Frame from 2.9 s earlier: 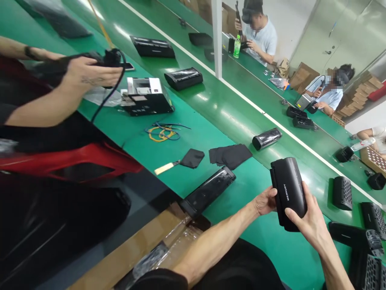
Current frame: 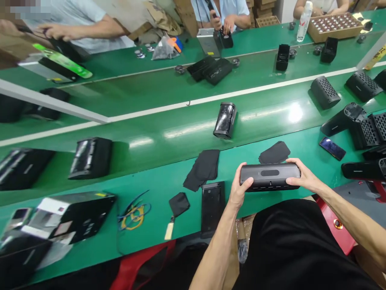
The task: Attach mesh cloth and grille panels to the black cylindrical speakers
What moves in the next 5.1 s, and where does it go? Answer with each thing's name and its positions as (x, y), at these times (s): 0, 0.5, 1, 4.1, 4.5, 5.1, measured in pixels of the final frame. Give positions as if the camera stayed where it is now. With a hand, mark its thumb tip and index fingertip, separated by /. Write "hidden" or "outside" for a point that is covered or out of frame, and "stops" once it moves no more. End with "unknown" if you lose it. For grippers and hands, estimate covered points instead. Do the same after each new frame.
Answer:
black cylindrical speaker: (270, 176) (281, 183) (284, 184) (291, 102) stops
stack of black grille panels: hidden hidden hidden hidden (238, 163) (230, 166)
left hand: (251, 178)/(245, 164) (267, 177)/(261, 172) (270, 182)/(260, 168) (348, 178)/(328, 138) (233, 173)/(235, 170) (225, 177)/(227, 183)
right hand: (287, 181)/(287, 161) (301, 179)/(295, 166) (300, 188)/(295, 172) unknown

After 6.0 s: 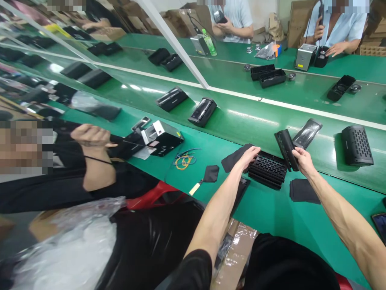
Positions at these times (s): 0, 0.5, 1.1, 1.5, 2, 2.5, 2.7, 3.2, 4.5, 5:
black perforated grille panel: (286, 150) (312, 222) (310, 227) (310, 224) (309, 221) (327, 228) (323, 223) (274, 225) (307, 222) (311, 221)
black perforated grille panel: (287, 149) (313, 221) (311, 227) (312, 224) (312, 222) (332, 229) (354, 246) (324, 223) (360, 201) (360, 201)
black mesh cloth: hidden hidden hidden hidden hidden hidden hidden hidden (323, 205) (314, 223)
left hand: (261, 149)/(261, 150) (264, 155)/(263, 150) (256, 165)/(257, 161) (259, 166)/(259, 155) (262, 163)/(259, 151) (260, 166)/(260, 145) (294, 202)/(288, 190) (273, 215)/(267, 210) (303, 210)/(298, 208) (299, 208)/(300, 206)
right hand: (291, 149)/(291, 151) (320, 212)/(318, 211) (317, 220)/(313, 217) (318, 220)/(315, 213) (320, 223)/(326, 219) (348, 238)/(346, 230) (369, 254)/(370, 256) (323, 216)/(322, 209) (323, 210)/(327, 201) (332, 230)/(337, 217)

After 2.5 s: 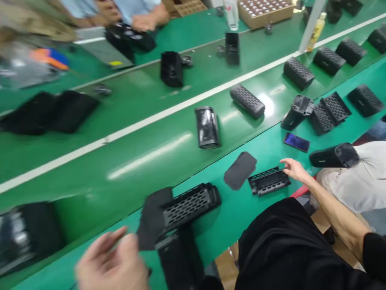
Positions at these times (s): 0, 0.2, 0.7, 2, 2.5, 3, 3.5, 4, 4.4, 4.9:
black perforated grille panel: (269, 182) (264, 182) (240, 225) (262, 189) (260, 188) (261, 196) (260, 200) (261, 196) (259, 196) (257, 193)
black perforated grille panel: (270, 180) (282, 177) (266, 180) (272, 142) stops
black mesh cloth: hidden hidden hidden (240, 183) (255, 194) (259, 203) (258, 205) (259, 201) (257, 200) (255, 197)
left hand: (136, 236)/(100, 223) (216, 210)/(211, 202) (223, 229)/(222, 227) (246, 192)/(246, 191) (236, 200)/(239, 194) (242, 208)/(238, 201) (238, 212)/(236, 201) (239, 213)/(237, 199) (239, 208)/(236, 196) (237, 204)/(235, 194)
right hand: (284, 170)/(281, 167) (293, 170)/(295, 169) (266, 174)/(262, 171) (241, 188)/(242, 176) (267, 184)/(265, 171) (267, 185)/(276, 181) (268, 183)/(277, 182) (268, 180)/(276, 181) (267, 179)/(275, 180) (268, 174)/(273, 178)

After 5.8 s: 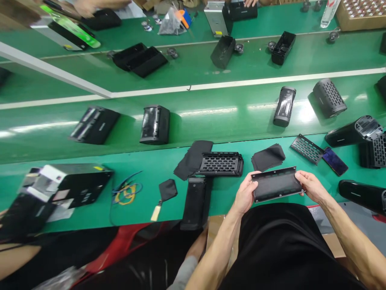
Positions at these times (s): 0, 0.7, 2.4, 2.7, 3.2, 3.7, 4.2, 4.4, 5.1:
black cylindrical speaker: (285, 106) (285, 106) (285, 106) (285, 106) (278, 102) (273, 98) (264, 157) (267, 166) (275, 168)
black perforated grille panel: (277, 184) (281, 181) (284, 184) (278, 183) (252, 170) (243, 163) (258, 163) (266, 165) hidden
black mesh cloth: (277, 185) (282, 182) (285, 184) (279, 184) (254, 171) (246, 164) (261, 161) hidden hidden
black mesh cloth: hidden (249, 182) (247, 171) stops
left hand: (260, 182)/(260, 174) (253, 187)/(256, 183) (263, 167)/(263, 157) (265, 158)/(268, 165) (236, 159)/(249, 163) (230, 153)/(255, 154) (248, 150)/(272, 147) (260, 150)/(282, 149) (265, 153)/(273, 143)
right hand: (294, 174)/(298, 183) (295, 171)/(299, 178) (295, 169)/(298, 175) (284, 165)/(291, 169) unknown

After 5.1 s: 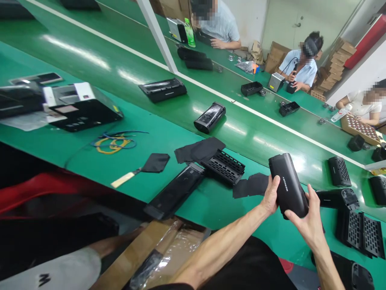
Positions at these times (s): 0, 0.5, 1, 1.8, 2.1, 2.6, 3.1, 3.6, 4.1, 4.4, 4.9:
black cylindrical speaker: (289, 186) (301, 193) (316, 196) (293, 199) (287, 202) (282, 199) (298, 141) (299, 150) stops
black perforated grille panel: hidden hidden (312, 204) (295, 209) (287, 210) (283, 200) (300, 139) (301, 149) stops
black perforated grille panel: (298, 194) (298, 194) (298, 194) (298, 194) (298, 194) (298, 194) (298, 194) (292, 201) (243, 217) (244, 225) (251, 223)
left hand: (278, 175)/(281, 173) (275, 185)/(281, 153) (273, 186)/(283, 182) (260, 200)/(260, 177) (263, 198)/(260, 183) (262, 192)/(260, 184) (251, 198)/(249, 202) (260, 197)/(257, 193) (232, 212)/(234, 212) (233, 217)/(235, 216) (240, 212)/(242, 212)
right hand: (284, 210)/(305, 186) (302, 216)/(315, 196) (287, 215)/(297, 191) (295, 222)/(301, 199) (294, 214)/(293, 205) (288, 221)/(288, 212) (295, 150)/(294, 153) (295, 197)/(291, 194) (260, 188)/(262, 190) (261, 187)/(262, 189) (254, 186)/(259, 187)

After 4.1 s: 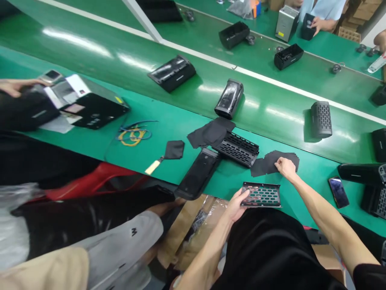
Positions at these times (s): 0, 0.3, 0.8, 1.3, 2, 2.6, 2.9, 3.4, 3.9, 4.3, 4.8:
black perforated grille panel: (261, 195) (263, 201) (269, 197) (264, 202) (270, 198) (273, 190) (277, 191) (280, 192) (280, 191) (280, 193) (287, 195)
black mesh cloth: (259, 167) (259, 167) (259, 167) (257, 166) (259, 168) (273, 189) (277, 190) (280, 191) (271, 204) (280, 193) (286, 196)
left hand: (250, 190)/(253, 188) (252, 193)/(254, 191) (259, 187)/(261, 187) (254, 191)/(256, 192) (260, 188)/(260, 188) (260, 178)/(263, 181) (271, 186)/(269, 181) (270, 183)/(268, 181) (257, 171)/(272, 177) (267, 181)/(271, 179) (276, 187)/(273, 180)
right hand: (276, 163)/(278, 165) (276, 163)/(278, 164) (269, 163)/(275, 164) (261, 170)/(263, 173) (267, 169)/(268, 170) (279, 189)/(287, 186) (284, 182)/(292, 186) (293, 184)/(297, 177) (283, 188)/(285, 185) (294, 186)/(295, 184) (302, 191)/(305, 195)

